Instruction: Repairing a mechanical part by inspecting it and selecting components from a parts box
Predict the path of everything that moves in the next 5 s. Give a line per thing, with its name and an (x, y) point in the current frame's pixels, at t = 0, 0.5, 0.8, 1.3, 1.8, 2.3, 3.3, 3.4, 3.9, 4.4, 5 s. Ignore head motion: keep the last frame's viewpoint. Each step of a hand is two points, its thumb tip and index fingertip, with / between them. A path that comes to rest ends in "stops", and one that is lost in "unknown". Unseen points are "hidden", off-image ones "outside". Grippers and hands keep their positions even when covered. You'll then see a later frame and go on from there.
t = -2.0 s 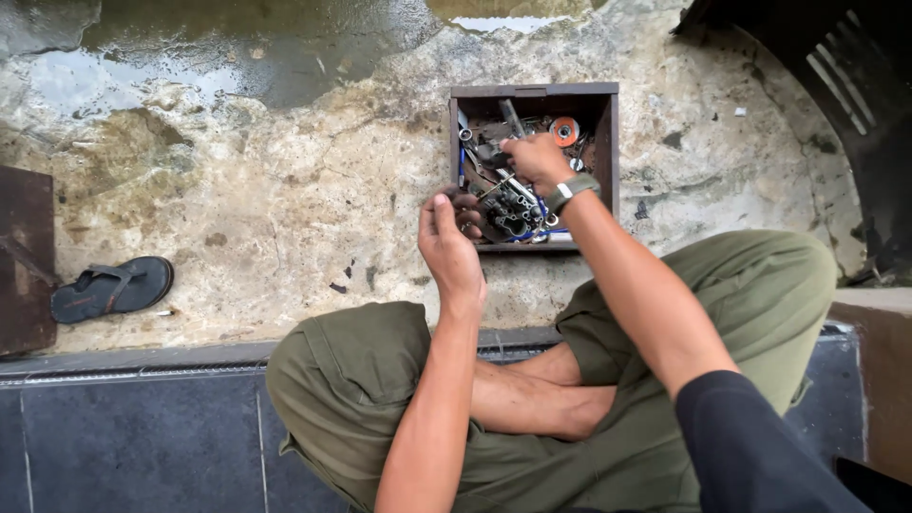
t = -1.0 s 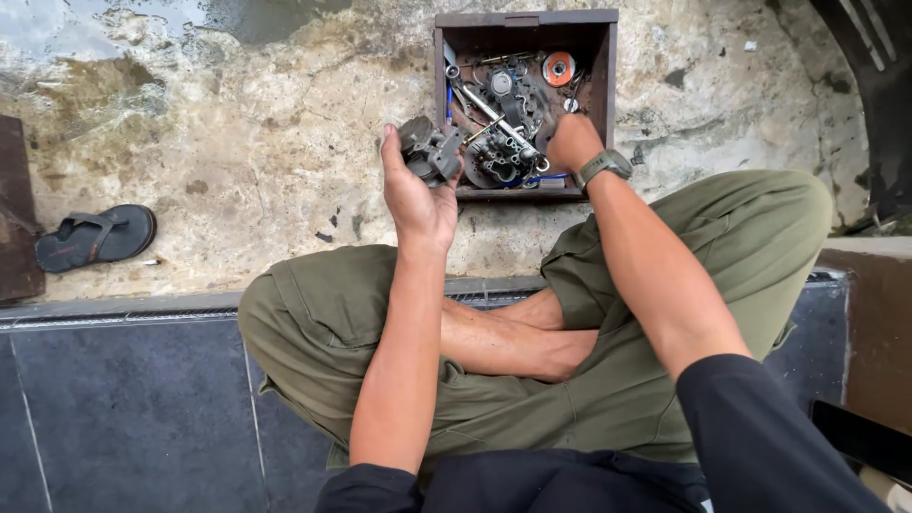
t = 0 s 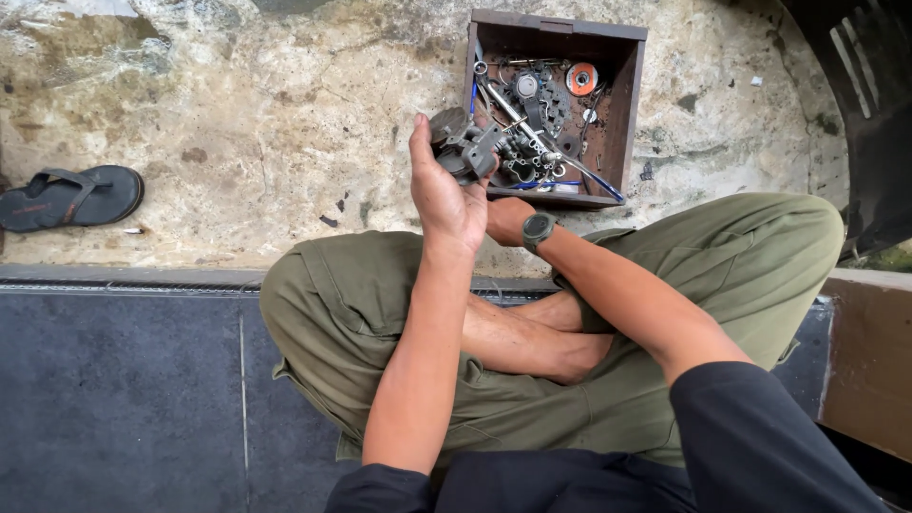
grey metal caliper assembly with spring: (465, 145) (477, 151) (498, 164) (510, 210) (509, 201) stops
small metal hex key: hidden hidden hidden (607, 202) (594, 203) (591, 207) (587, 208) (588, 212) (577, 208) stops
left hand: (414, 115)/(456, 118) (434, 112)/(462, 118) (464, 127)/(469, 137) (489, 186)/(480, 181) (498, 174)/(485, 171) stops
right hand: (482, 226)/(477, 220) (479, 233)/(483, 223) (534, 221)/(538, 207) (617, 212)/(620, 199) (596, 213)/(599, 203) (590, 214)/(594, 203) (595, 211)/(586, 215) (588, 219)/(589, 212) (587, 214)/(582, 223) (581, 218)/(584, 222) (580, 220)/(586, 229)

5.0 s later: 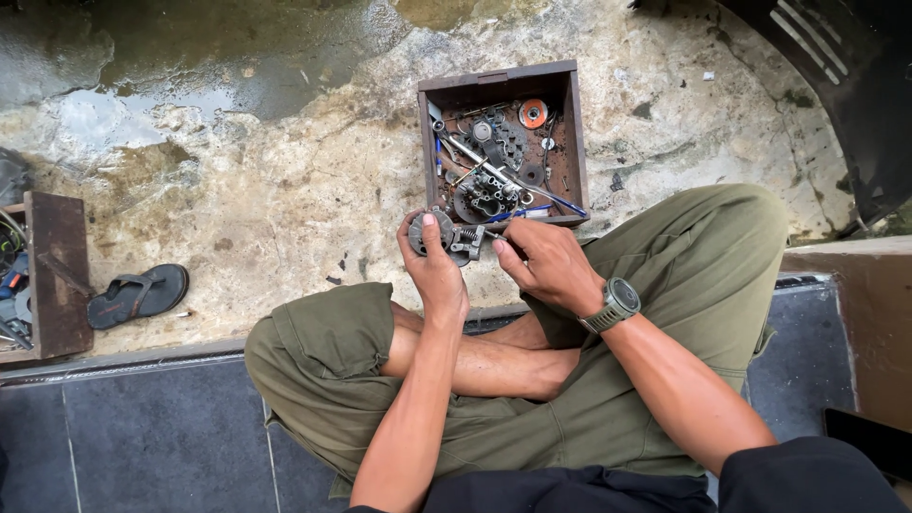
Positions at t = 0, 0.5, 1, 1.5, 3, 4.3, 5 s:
left hand: (426, 217)/(417, 212) (426, 218)/(417, 213) (426, 214)/(418, 209) (426, 215)/(421, 211) (418, 216)/(414, 211) (415, 216)/(412, 211) (398, 222)/(413, 205)
right hand: (497, 244)/(511, 250) (492, 249)/(512, 252) (500, 242)/(520, 260) (503, 237)/(524, 264) (498, 255)/(513, 245) (487, 251)/(492, 226) (491, 246)/(502, 251)

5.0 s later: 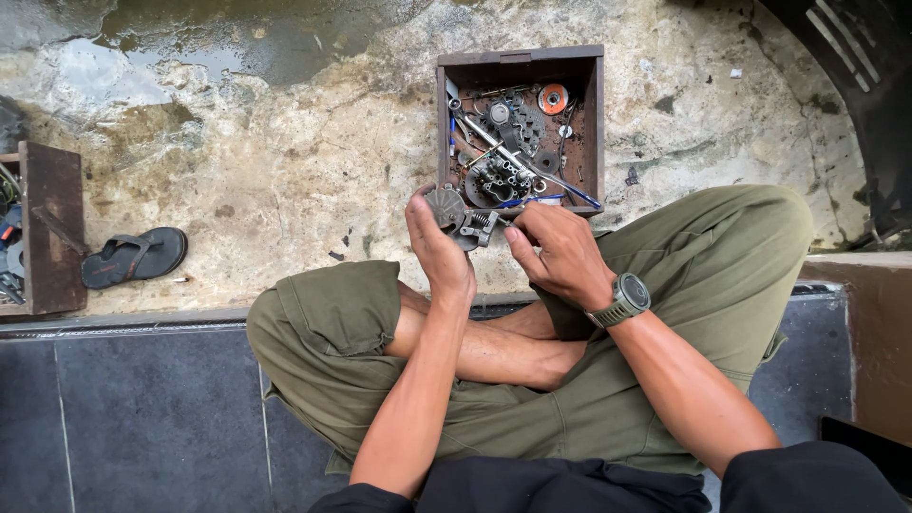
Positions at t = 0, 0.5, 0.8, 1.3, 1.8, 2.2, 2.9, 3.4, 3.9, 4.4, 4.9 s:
small metal hex key: (506, 222) (517, 215) (528, 209) (532, 210) (521, 220) (521, 222) (516, 222) (516, 231) (513, 226) stops
left hand: (413, 199)/(428, 183) (410, 215)/(429, 177) (427, 215)/(435, 171) (437, 220)/(443, 174) (407, 214)/(429, 181) (406, 208)/(432, 183) (404, 204)/(430, 192) (400, 203)/(434, 192) (412, 199)/(439, 180) (424, 197)/(435, 175) (457, 200)/(436, 186)
right hand: (509, 230)/(519, 237) (524, 224)/(528, 238) (538, 219)/(537, 233) (543, 217)/(538, 232) (527, 229)/(527, 240) (525, 229)/(527, 240) (522, 232)/(525, 238) (516, 239)/(525, 237) (517, 233)/(523, 241) (526, 230)/(534, 252) (519, 228)/(531, 248)

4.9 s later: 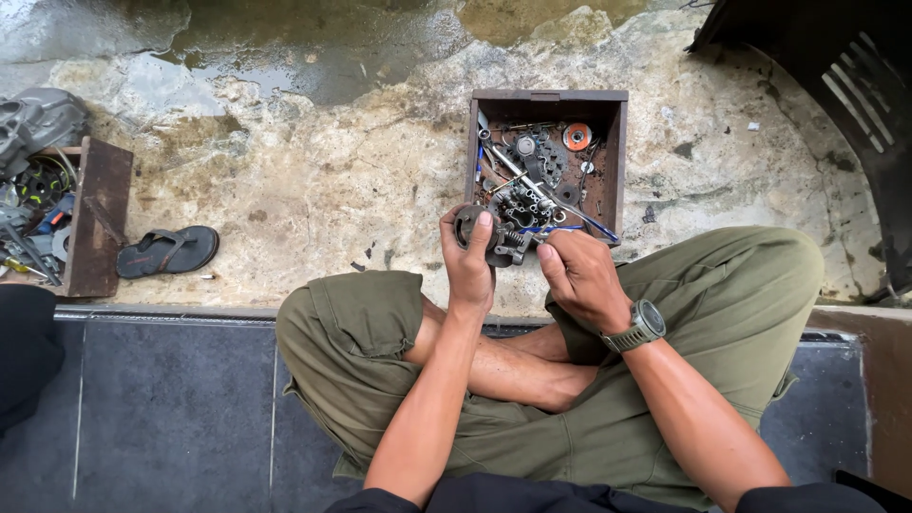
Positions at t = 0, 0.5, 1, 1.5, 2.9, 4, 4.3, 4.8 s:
grey metal caliper assembly with spring: (489, 235) (487, 238) (494, 247) (483, 252) (476, 283) (482, 259) (441, 245) (416, 229)
small metal hex key: (539, 239) (541, 244) (537, 256) (534, 267) (532, 300) (538, 268) (492, 246) (462, 226)
left hand: (485, 218)/(466, 205) (476, 228)/(460, 201) (484, 235)/(458, 202) (460, 231)/(449, 213) (459, 259)/(448, 250) (469, 231)/(449, 220) (425, 223)/(412, 218) (394, 210)/(391, 211)
right hand: (544, 247)/(552, 267) (550, 243)/(549, 262) (552, 251)/(554, 273) (530, 272)/(544, 271) (540, 310)/(558, 327) (541, 278)/(546, 287) (553, 241)/(548, 256) (490, 252)/(489, 240)

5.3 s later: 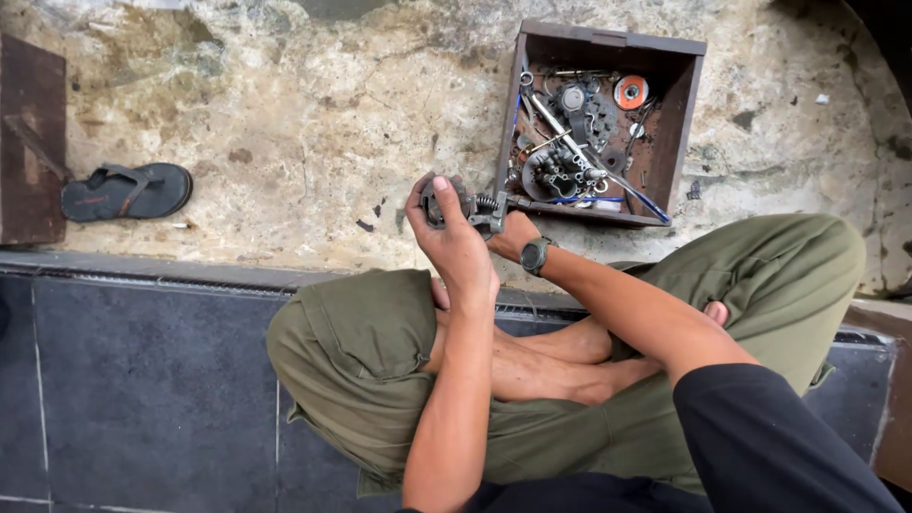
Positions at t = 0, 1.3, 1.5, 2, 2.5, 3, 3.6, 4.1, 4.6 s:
grey metal caliper assembly with spring: (459, 207) (522, 217) (528, 216) (521, 223) (515, 224) (523, 219) stops
small metal hex key: (516, 204) (581, 232) (583, 232) (578, 235) (577, 232) (584, 230) (586, 237) (587, 238) (590, 230)
left hand: (437, 182)/(428, 180) (515, 188)/(494, 179) (517, 188)/(496, 179) (510, 196)/(489, 183) (502, 199)/(481, 187) (514, 194)/(492, 182) stops
right hand: (491, 227)/(495, 235) (575, 239)/(582, 228) (582, 237)/(586, 227) (582, 242)/(578, 241) (579, 249)/(579, 246) (596, 234)/(586, 236) (584, 252)/(591, 241) (597, 240)/(584, 255) (615, 219)/(605, 246)

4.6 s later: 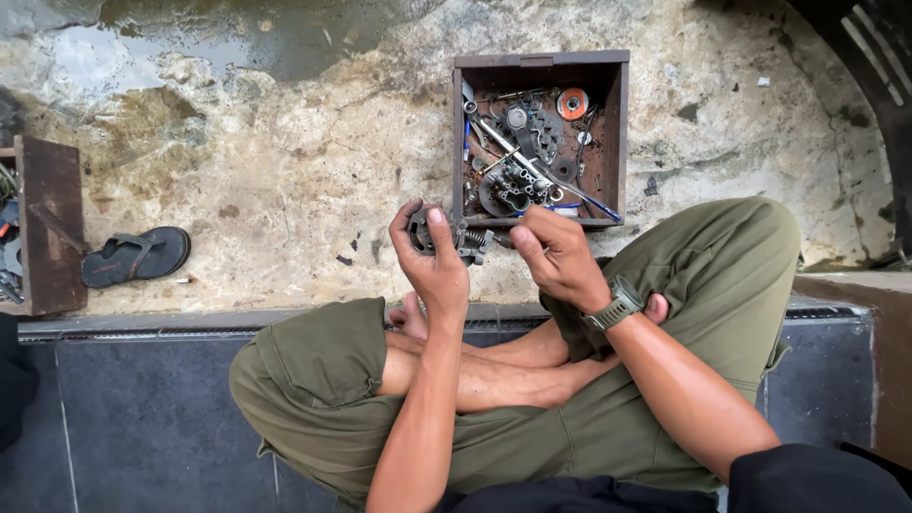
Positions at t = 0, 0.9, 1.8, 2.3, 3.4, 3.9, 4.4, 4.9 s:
right hand: (519, 225)/(521, 251) (498, 255)/(505, 248) (499, 249)/(505, 250) (503, 248)/(504, 252) (506, 246)/(505, 257) (500, 252)/(503, 252) stops

